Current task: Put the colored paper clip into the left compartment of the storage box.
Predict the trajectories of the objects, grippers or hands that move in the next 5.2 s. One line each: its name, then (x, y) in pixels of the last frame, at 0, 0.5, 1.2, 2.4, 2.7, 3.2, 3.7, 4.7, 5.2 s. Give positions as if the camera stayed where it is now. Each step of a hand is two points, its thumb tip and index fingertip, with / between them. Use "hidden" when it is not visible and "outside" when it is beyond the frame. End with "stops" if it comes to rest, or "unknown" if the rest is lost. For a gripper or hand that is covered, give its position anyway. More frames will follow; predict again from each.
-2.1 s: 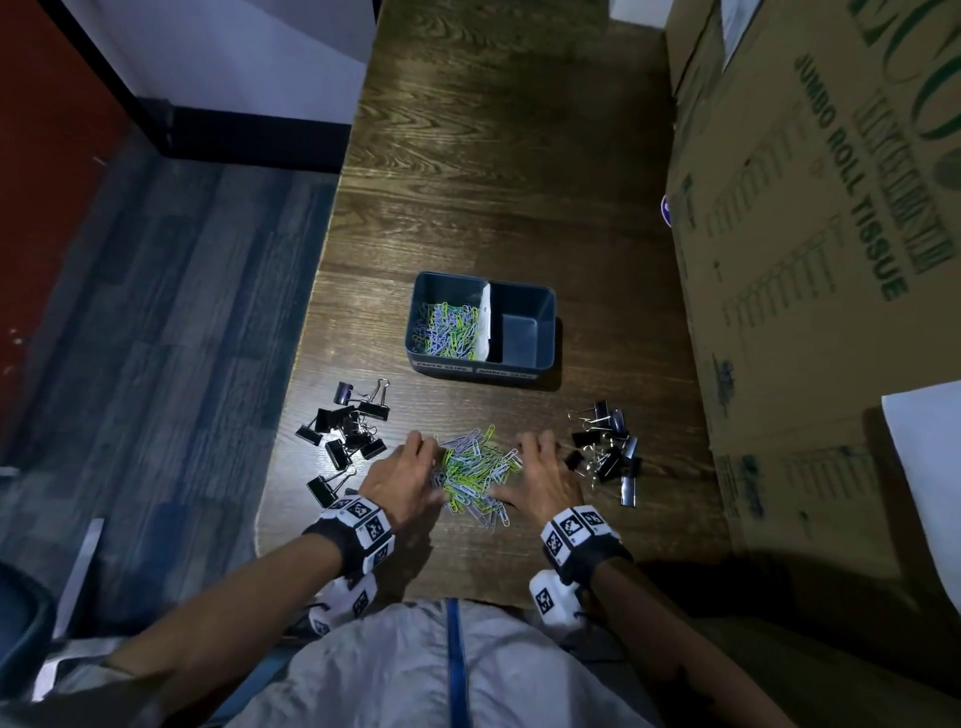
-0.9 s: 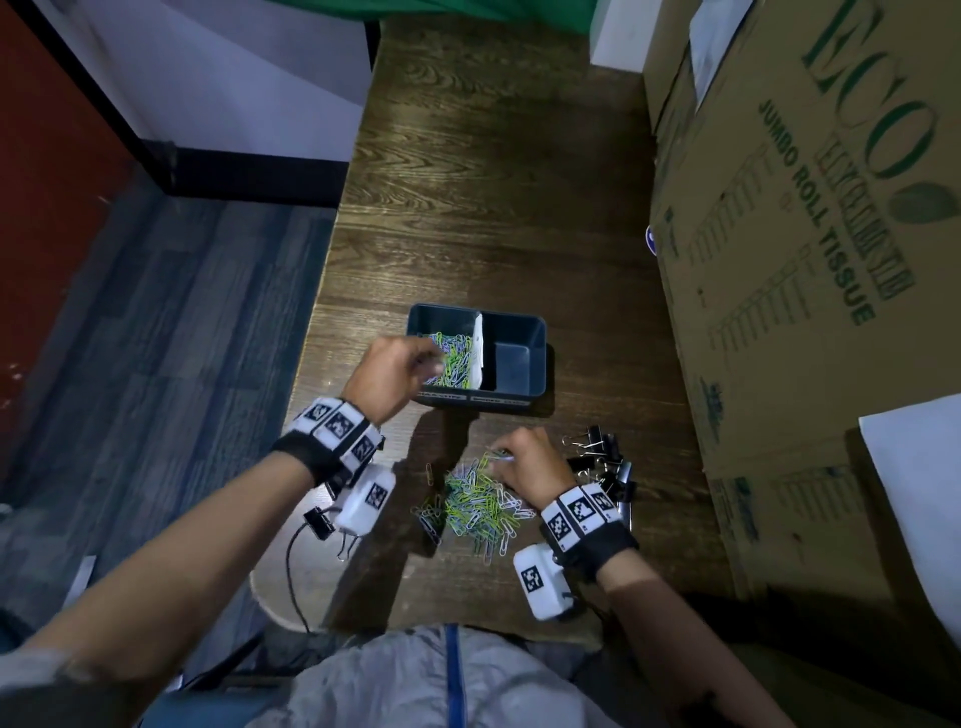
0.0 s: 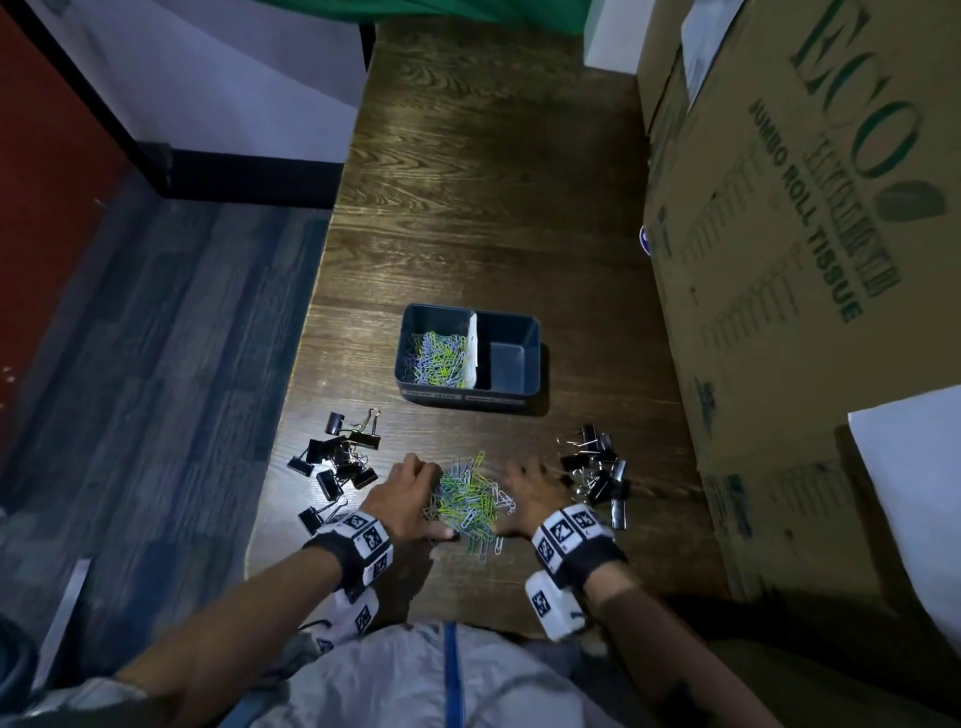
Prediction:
left hand: (453, 534)/(437, 477) (433, 512)/(448, 486) (423, 423)/(427, 425) (414, 537)/(411, 502) (435, 529)/(425, 510) (457, 547)/(454, 462) (418, 511)/(432, 495) (401, 427)/(408, 421) (426, 518)/(418, 477)
right hand: (493, 534)/(506, 471) (479, 526)/(476, 480) (499, 487)/(493, 493) (509, 555)/(509, 484) (488, 525)/(484, 488) (467, 547)/(463, 464) (484, 512)/(470, 485) (448, 346)/(447, 331) (493, 516)/(492, 470)

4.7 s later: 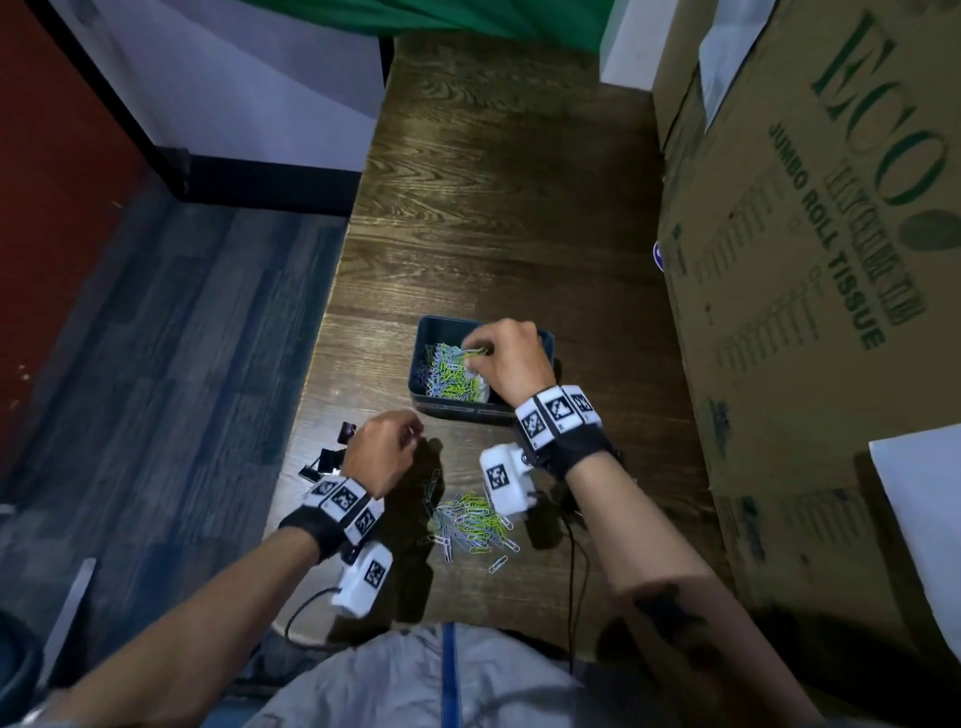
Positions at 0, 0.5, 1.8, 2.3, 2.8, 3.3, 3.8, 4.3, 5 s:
bunch of colored paper clips: hidden hidden hidden (445, 491) (447, 350) hidden hidden hidden hidden
bunch of colored paper clips: hidden hidden hidden (498, 506) (488, 429) hidden hidden hidden hidden
left hand: (414, 439)/(421, 433) (436, 532)/(429, 489) (444, 527)/(452, 498) (443, 497)/(442, 501) (448, 364)/(448, 352) (434, 522)/(434, 494) (443, 533)/(449, 506) (451, 534)/(457, 497) (429, 486)/(439, 482)
right hand: (464, 361)/(463, 345) (503, 531)/(502, 485) (488, 534)/(477, 498) (494, 537)/(494, 525) (494, 431)/(490, 432) (478, 424)/(480, 413) (489, 538)/(478, 488) (477, 542)/(473, 497) (515, 510)/(506, 492)

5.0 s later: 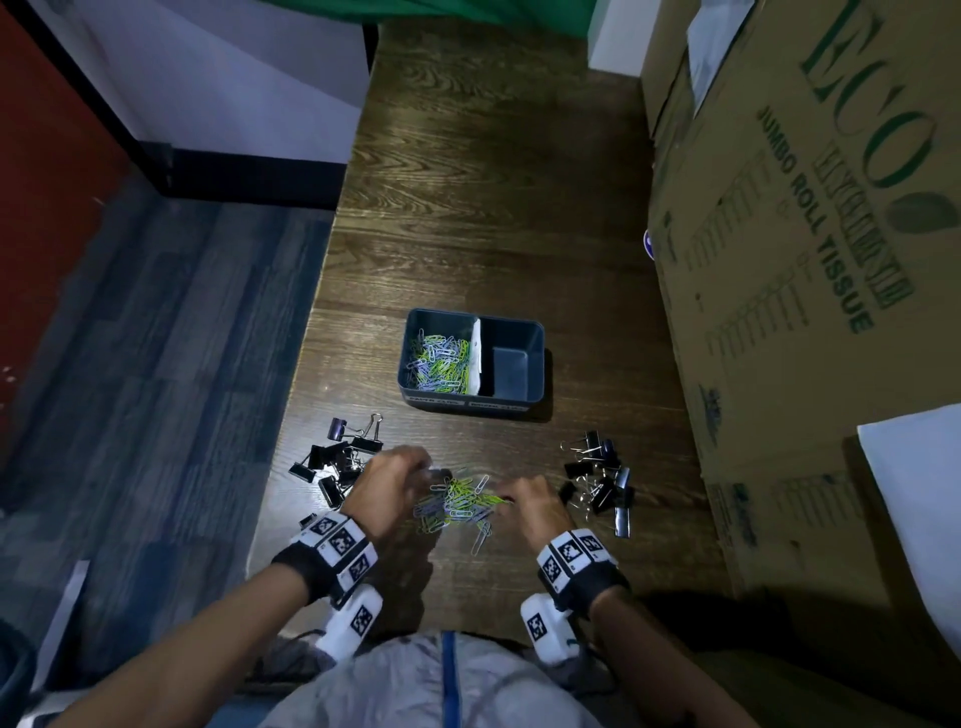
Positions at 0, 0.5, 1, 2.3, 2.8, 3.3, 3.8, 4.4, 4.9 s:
bunch of colored paper clips: (435, 474) (424, 355) hidden hidden hidden hidden hidden hidden hidden
bunch of colored paper clips: (493, 497) (472, 388) hidden hidden hidden hidden hidden hidden hidden
bunch of colored paper clips: hidden hidden hidden hidden (490, 494) (462, 357) hidden hidden hidden
left hand: (420, 480)/(430, 476) (425, 370)/(428, 358) (427, 519)/(425, 474) (439, 510)/(445, 498) (435, 447)/(439, 444) (411, 399)/(419, 383) (412, 532)/(401, 519) (447, 526)/(431, 491) (442, 526)/(453, 494)
right hand: (507, 502)/(498, 484) (470, 394)/(472, 394) (484, 459)/(474, 434) (474, 522)/(465, 499) (490, 502)/(486, 499) (455, 362)/(458, 359) (496, 510)/(488, 489) (487, 513)/(485, 493) (477, 520)/(459, 494)

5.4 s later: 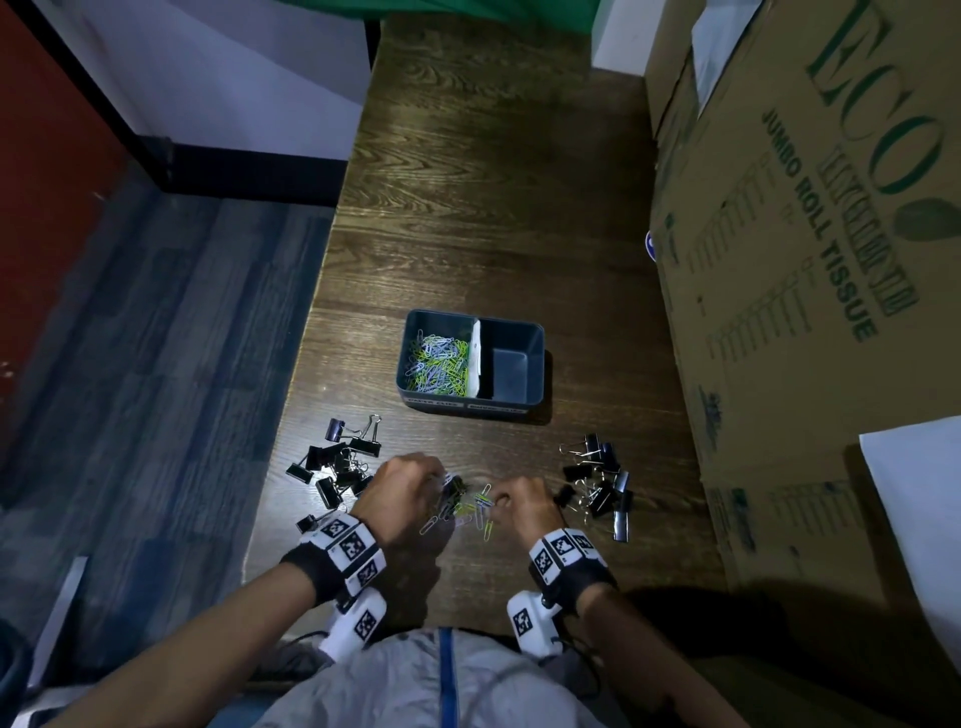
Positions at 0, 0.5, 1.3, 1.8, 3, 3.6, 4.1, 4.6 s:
bunch of colored paper clips: (446, 482) (429, 359) hidden hidden hidden hidden hidden hidden
bunch of colored paper clips: (488, 497) (465, 392) hidden hidden hidden hidden hidden hidden
bunch of colored paper clips: hidden hidden hidden hidden (471, 470) (454, 401) hidden hidden
left hand: (433, 484)/(442, 486) (434, 372)/(433, 351) (425, 524)/(425, 518) (454, 536)/(449, 469) (450, 357)/(443, 341) (440, 487)/(437, 470) (449, 518)/(454, 495) (450, 514)/(456, 499)
right hand: (489, 507)/(486, 500) (466, 403)/(469, 403) (511, 508)/(491, 497) (463, 536)/(466, 481) (484, 483)/(482, 479) (458, 404)/(455, 406) (494, 501)/(485, 492) (475, 515)/(463, 498)

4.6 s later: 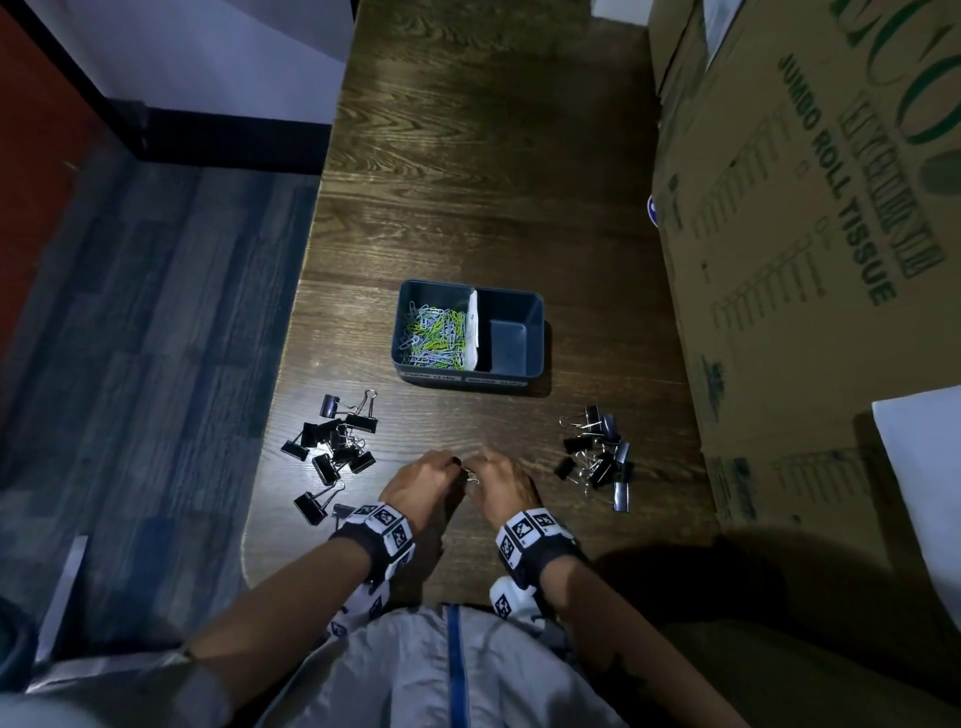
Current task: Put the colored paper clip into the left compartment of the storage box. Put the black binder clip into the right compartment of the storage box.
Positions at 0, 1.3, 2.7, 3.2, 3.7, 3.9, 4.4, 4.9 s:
group of black binder clips: (330, 447) (330, 447) (330, 447) (330, 447) (330, 447) (339, 444) (358, 437) (404, 463)
group of black binder clips: (596, 452) (596, 452) (596, 452) (596, 452) (596, 452) (596, 452) (543, 443) (502, 468)
left hand: (450, 489)/(456, 474) (438, 426)/(441, 421) (442, 482)/(448, 479) (399, 476)/(402, 476) (433, 344)/(436, 336) (377, 375)/(372, 367) (411, 454)/(402, 402) (386, 483)/(357, 400)
right hand: (475, 489)/(462, 472) (445, 328)/(451, 338) (480, 476)/(472, 480) (473, 387)/(465, 385) (516, 382)/(512, 377) (576, 413)/(589, 392) (516, 451)/(543, 406) (521, 458)/(572, 409)

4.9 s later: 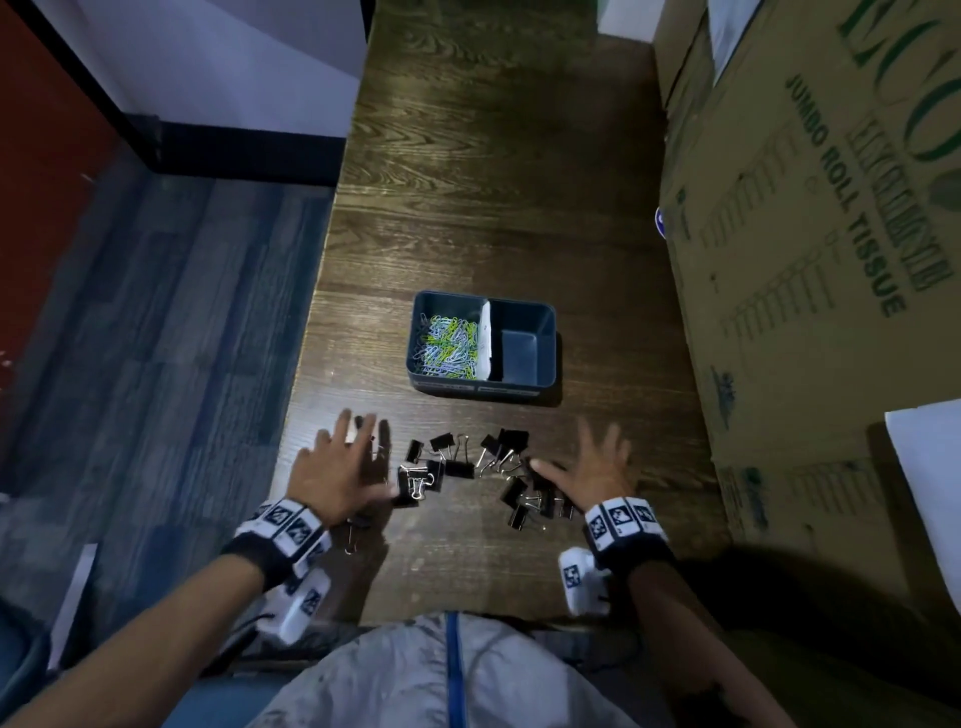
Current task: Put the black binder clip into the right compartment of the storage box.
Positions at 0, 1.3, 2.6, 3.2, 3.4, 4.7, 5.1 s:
group of black binder clips: (420, 471) (461, 479) (468, 475) (490, 485) (490, 485) (479, 479) (486, 499)
group of black binder clips: (518, 477) (506, 487) (503, 490) (515, 498) (515, 498) (504, 491) (516, 506)
black binder clip: hidden hidden hidden (486, 418) (513, 359) (503, 358) (503, 358)
black binder clip: hidden hidden hidden (538, 443) (550, 402) hidden hidden
left hand: (400, 491)/(372, 409) (453, 530)/(452, 513) (442, 478)/(455, 450) (491, 426)/(492, 403) (530, 370)/(517, 346) (456, 473)/(460, 466) (509, 395)/(508, 397)
right hand: (533, 467)/(583, 418) (504, 466)/(533, 416) (500, 479)/(497, 439) (529, 446)/(526, 444) (542, 408)/(541, 400) (522, 474)/(517, 459) (542, 466)/(540, 457)

